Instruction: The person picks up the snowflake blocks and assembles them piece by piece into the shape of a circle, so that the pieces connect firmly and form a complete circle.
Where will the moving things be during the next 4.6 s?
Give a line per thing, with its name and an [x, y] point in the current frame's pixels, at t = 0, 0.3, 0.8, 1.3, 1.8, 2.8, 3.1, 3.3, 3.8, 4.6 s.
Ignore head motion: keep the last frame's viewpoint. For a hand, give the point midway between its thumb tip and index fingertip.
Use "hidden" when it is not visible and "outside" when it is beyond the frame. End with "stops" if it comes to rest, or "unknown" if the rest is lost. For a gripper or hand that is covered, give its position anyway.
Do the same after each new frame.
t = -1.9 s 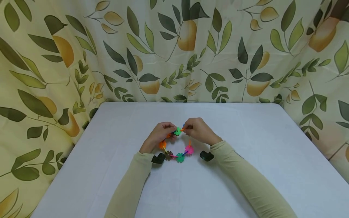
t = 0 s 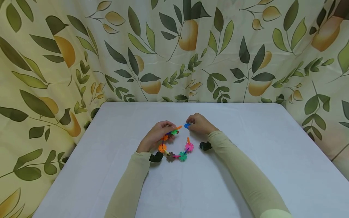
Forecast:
blue snowflake block: [187, 125] [189, 126] [190, 127] [187, 126] [185, 126] [184, 127] [183, 127] [181, 125] [177, 119] [181, 125]
right hand: [194, 125] [196, 125] [197, 125] [194, 124] [192, 124] [191, 124] [190, 125] [189, 122] [195, 137] [193, 132]

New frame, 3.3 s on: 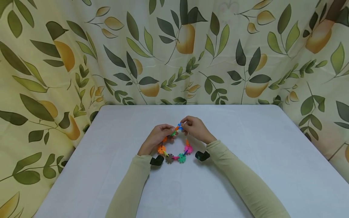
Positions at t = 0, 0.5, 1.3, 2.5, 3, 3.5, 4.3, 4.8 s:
blue snowflake block: [180, 127] [176, 121] [180, 126] [180, 129] [181, 129] stops
right hand: [187, 124] [193, 138] [192, 133] [185, 126] [182, 131] stops

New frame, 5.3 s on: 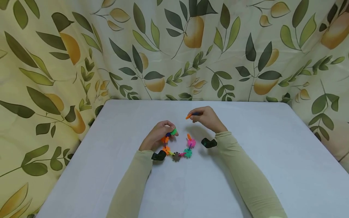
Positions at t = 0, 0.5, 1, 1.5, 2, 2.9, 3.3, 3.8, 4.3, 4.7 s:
orange snowflake block: [182, 127] [183, 128] [180, 129] [177, 126] [176, 127] [176, 131] stops
blue snowflake block: [189, 125] [190, 126] [186, 125] [182, 124] [182, 124] [181, 127] [182, 128] stops

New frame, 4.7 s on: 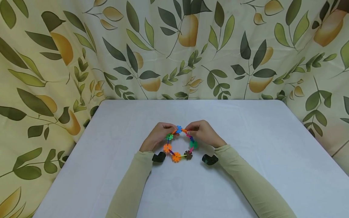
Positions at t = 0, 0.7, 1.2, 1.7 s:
multicolored snowflake block ring: [180, 144] [180, 143] [180, 139] [183, 131]
orange snowflake block: [174, 132] [174, 131] [178, 127] [186, 119]
blue snowflake block: [178, 130] [179, 129] [184, 126] [192, 120]
left hand: [183, 129] [177, 128] [173, 128] [174, 122]
right hand: [192, 132] [192, 133] [196, 131] [201, 126]

